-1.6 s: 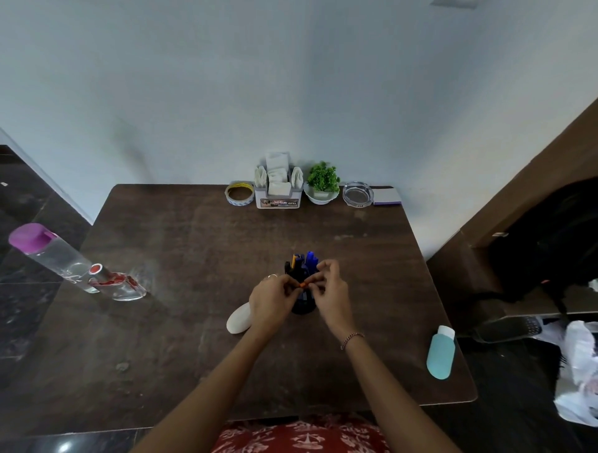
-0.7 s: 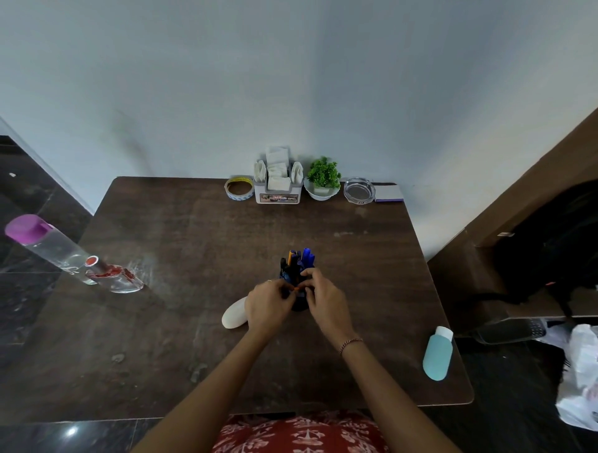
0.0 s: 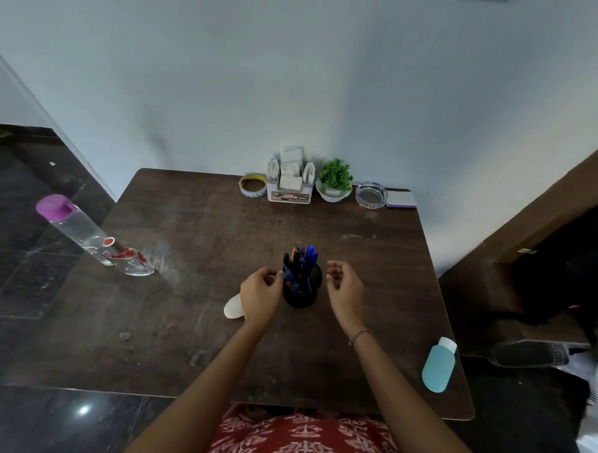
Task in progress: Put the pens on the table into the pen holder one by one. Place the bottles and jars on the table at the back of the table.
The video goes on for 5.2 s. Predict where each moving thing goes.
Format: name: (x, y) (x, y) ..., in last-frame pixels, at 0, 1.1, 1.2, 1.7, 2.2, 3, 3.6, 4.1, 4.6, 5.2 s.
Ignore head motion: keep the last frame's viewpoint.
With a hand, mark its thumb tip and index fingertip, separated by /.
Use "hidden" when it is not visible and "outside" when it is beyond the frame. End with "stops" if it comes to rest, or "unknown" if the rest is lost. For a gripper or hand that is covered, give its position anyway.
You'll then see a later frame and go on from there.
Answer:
black pen holder with pens: (302, 286) (295, 276) (292, 269) (253, 224) (218, 186) (223, 171) (216, 172) stops
white squeeze bottle: (234, 307) (234, 307) (234, 307) (234, 307) (234, 307) (234, 307) (234, 307) (234, 307) (234, 307) (248, 306)
left hand: (279, 271)/(279, 279) (277, 269)/(279, 268) (274, 263)/(275, 260) (232, 221)/(233, 213) (201, 190)/(202, 176) (211, 169)/(209, 163) (203, 175)/(199, 168) (220, 230)/(218, 225) (233, 289)/(233, 285) (228, 308)/(238, 302)
right hand: (329, 275)/(328, 263) (318, 270)/(319, 265) (315, 263)/(315, 259) (278, 222)/(272, 218) (239, 186)/(232, 181) (237, 171)/(234, 169) (242, 175)/(242, 175) (257, 225)/(258, 220) (272, 294)/(271, 284) (261, 316)/(260, 306)

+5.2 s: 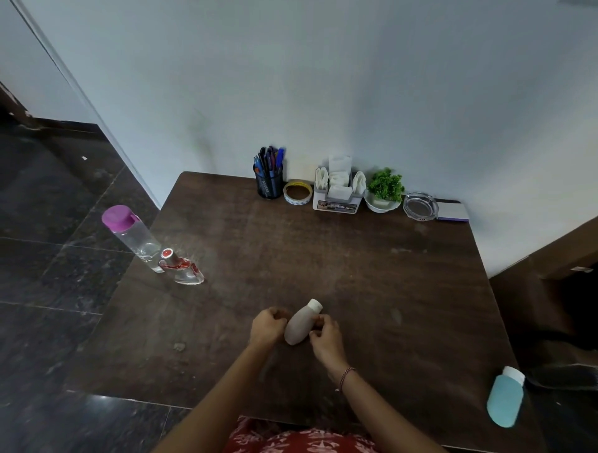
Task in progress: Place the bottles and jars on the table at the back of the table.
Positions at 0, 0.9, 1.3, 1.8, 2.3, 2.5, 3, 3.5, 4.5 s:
white squeeze bottle: (302, 323) (272, 254) (243, 181) (241, 168) (247, 178) stops
left hand: (282, 324)/(290, 318) (259, 263)/(263, 257) (232, 186)/(234, 184) (232, 158)/(236, 163) (241, 166)/(240, 168) (241, 165)/(240, 167) (240, 162)/(239, 162) (238, 164)/(237, 160) (286, 219)/(282, 214)
right hand: (315, 333)/(312, 322) (277, 273)/(273, 257) (245, 189)/(245, 176) (238, 161)/(244, 156) (243, 165)/(252, 164) (247, 165)/(253, 166) (247, 161)/(253, 161) (260, 166)/(259, 164) (301, 216)/(303, 213)

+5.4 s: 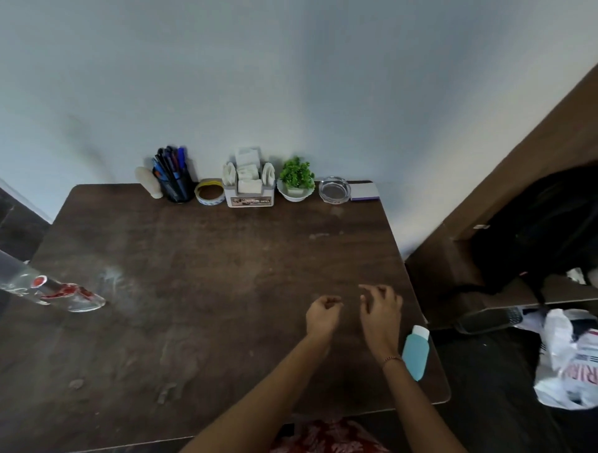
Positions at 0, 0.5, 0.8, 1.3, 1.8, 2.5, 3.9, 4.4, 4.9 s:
teal squeeze bottle: (416, 353) (414, 355) (415, 353) (388, 334) (318, 295) (177, 226) (128, 182) (124, 178) (107, 172)
left hand: (340, 307)/(343, 302) (406, 341)/(399, 336) (418, 352)/(399, 345) (382, 334)/(377, 332) (306, 310)/(307, 300) (165, 221)/(169, 225) (114, 168)/(115, 177) (110, 162)/(109, 177) (84, 161)/(90, 170)
right hand: (364, 297)/(363, 286) (416, 342)/(435, 335) (411, 357)/(430, 347) (387, 340)/(397, 324) (336, 305)/(328, 289) (178, 235)/(178, 225) (115, 162)/(121, 163) (120, 162)/(122, 159) (99, 159)/(101, 148)

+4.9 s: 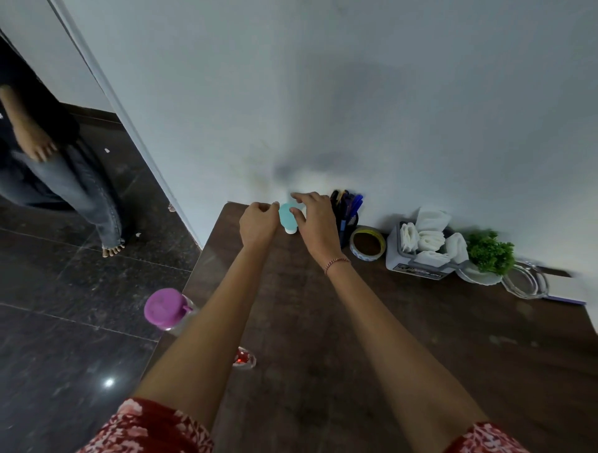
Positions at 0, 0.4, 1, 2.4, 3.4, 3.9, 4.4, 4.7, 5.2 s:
glass perfume bottle with red trim: (243, 358) (243, 358) (243, 358) (266, 296) (265, 212) stops
left hand: (273, 201)/(270, 208) (257, 234)/(259, 234) (194, 331)/(199, 327) (267, 304)/(248, 287) (251, 216)/(252, 200) (252, 213)/(255, 194) (252, 212)/(252, 191) (251, 205)/(242, 185) (222, 194)/(208, 173)
right hand: (293, 206)/(295, 191) (287, 252)/(284, 237) (258, 354)/(248, 327) (275, 297)/(269, 278) (268, 203)/(266, 192) (261, 203)/(273, 200) (271, 205)/(274, 189) (281, 205)/(281, 181) (254, 235)/(256, 199)

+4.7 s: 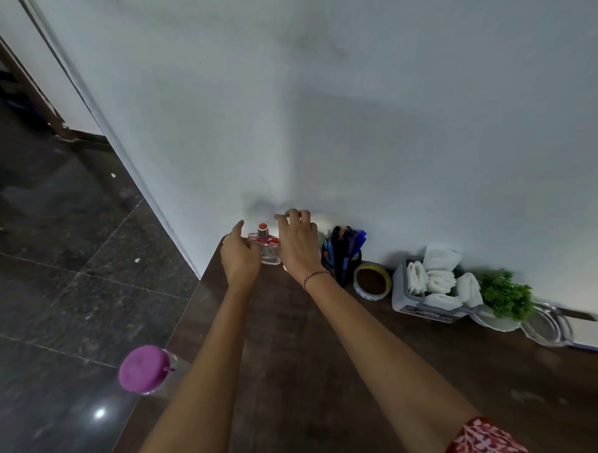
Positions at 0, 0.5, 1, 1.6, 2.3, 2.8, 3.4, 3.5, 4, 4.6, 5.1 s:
clear water bottle with purple cap: (157, 372) (157, 372) (157, 372) (164, 385) (179, 375) (207, 319) (226, 230) (227, 229) (229, 227) stops
left hand: (247, 243)/(239, 221) (212, 240)/(198, 217) (129, 324)/(126, 303) (104, 383)/(125, 362) (176, 396)/(151, 356) (203, 323)/(182, 292) (223, 223)/(209, 207) (225, 221)/(211, 207) (233, 208)/(207, 203) (232, 212)/(217, 199) (232, 212)/(218, 199)
right hand: (279, 243)/(279, 218) (247, 281)/(250, 243) (150, 396)/(154, 337) (147, 407)/(138, 358) (166, 389)/(177, 332) (205, 315)/(196, 273) (226, 220)/(216, 193) (229, 218)/(216, 192) (234, 203)/(214, 188) stops

